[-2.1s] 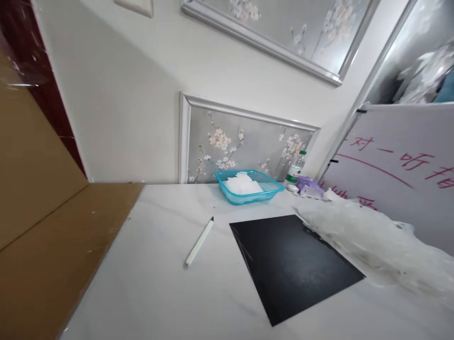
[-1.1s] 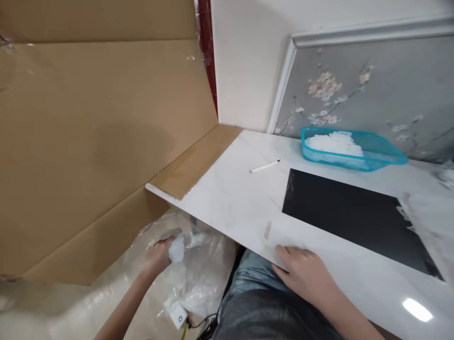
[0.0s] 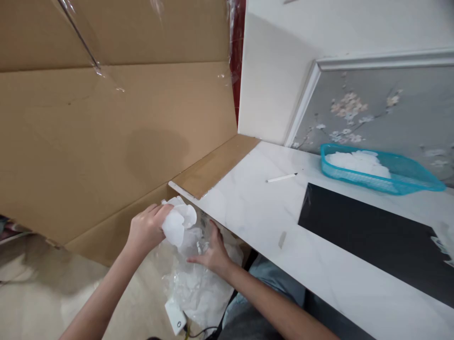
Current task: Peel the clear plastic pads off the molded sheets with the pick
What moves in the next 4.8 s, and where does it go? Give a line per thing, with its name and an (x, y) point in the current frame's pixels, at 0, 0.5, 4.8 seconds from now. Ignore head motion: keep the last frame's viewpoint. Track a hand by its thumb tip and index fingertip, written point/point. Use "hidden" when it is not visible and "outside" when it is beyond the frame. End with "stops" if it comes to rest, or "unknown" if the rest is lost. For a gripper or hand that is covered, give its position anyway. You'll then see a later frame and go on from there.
bunch of translucent white molded sheets: (180, 223) (165, 214) (230, 158)
large clear plastic bag of sheets: (202, 276) (194, 269) hidden
left hand: (165, 216)/(170, 216) (145, 202)/(147, 201) unknown
right hand: (188, 264)/(205, 228) (181, 211)/(179, 211) unknown

